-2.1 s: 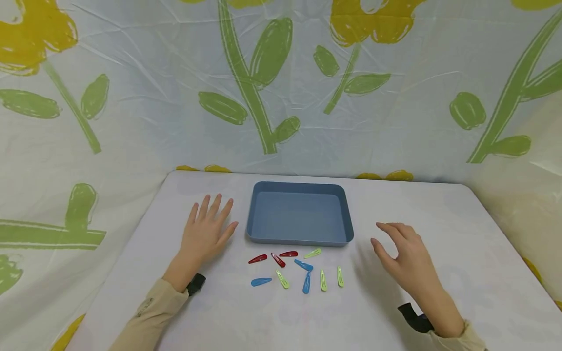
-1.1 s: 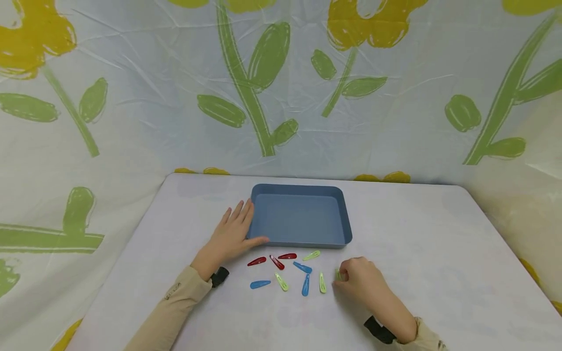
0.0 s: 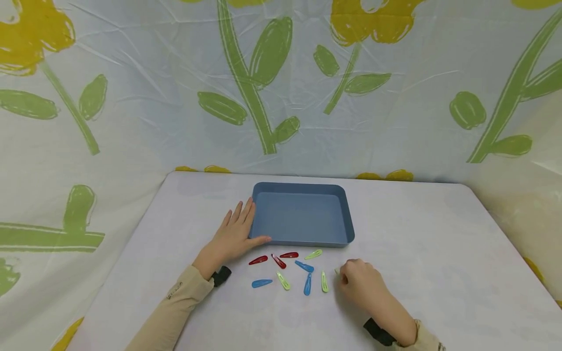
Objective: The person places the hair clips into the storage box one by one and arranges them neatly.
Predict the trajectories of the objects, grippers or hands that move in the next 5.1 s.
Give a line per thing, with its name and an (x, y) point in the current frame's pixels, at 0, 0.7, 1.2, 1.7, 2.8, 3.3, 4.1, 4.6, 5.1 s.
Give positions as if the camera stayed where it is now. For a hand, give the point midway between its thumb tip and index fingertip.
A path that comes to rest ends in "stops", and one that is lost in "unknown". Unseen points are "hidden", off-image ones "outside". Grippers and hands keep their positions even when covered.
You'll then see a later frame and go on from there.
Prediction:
lime green hair clip: (338, 274) (335, 265) (332, 245) (321, 214) (286, 178) (279, 185) (274, 200) (273, 204) (270, 204)
right hand: (349, 286) (348, 274) (339, 254) (327, 225) (288, 180) (280, 186) (276, 200) (275, 204) (275, 206)

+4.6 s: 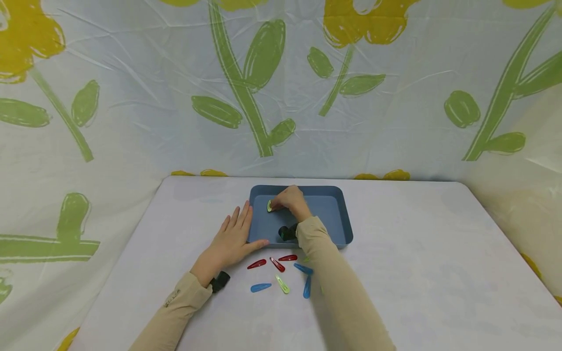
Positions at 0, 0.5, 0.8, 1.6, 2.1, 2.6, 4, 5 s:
right hand: (272, 207) (272, 208) (272, 207) (273, 207) (272, 207) (275, 203) (317, 248) (324, 291)

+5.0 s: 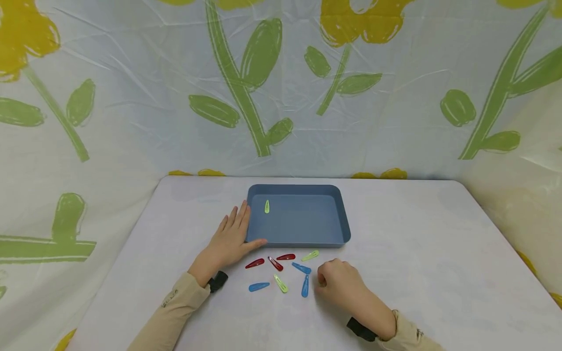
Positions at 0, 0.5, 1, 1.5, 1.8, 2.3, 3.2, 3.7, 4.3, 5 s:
lime green hair clip: (319, 279) (318, 277) (321, 276) (318, 267) (313, 258) (305, 236) (294, 192) (294, 175) (284, 189) (282, 200)
right hand: (322, 290) (327, 289) (331, 284) (324, 275) (320, 265) (310, 243) (296, 194) (295, 176) (286, 190) (284, 202)

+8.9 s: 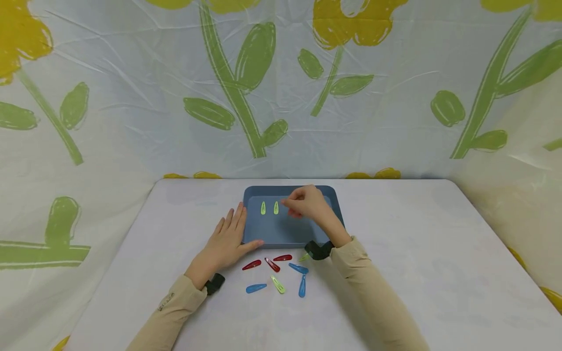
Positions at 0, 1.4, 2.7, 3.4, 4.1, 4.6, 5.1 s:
lime green hair clip: (305, 257) (304, 259) (305, 258) (304, 246) (297, 200) (295, 185) (292, 194)
right hand: (285, 207) (308, 267) (311, 261) (308, 246) (299, 200) (297, 183) (294, 191)

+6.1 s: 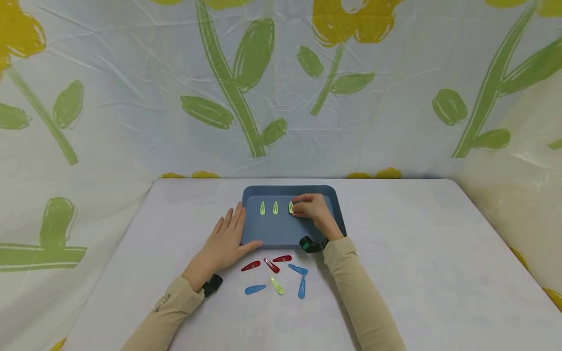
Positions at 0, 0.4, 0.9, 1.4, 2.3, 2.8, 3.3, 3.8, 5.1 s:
right hand: (294, 205) (292, 207) (292, 208) (293, 208) (283, 208) (270, 246) (275, 286) (275, 290) (287, 281)

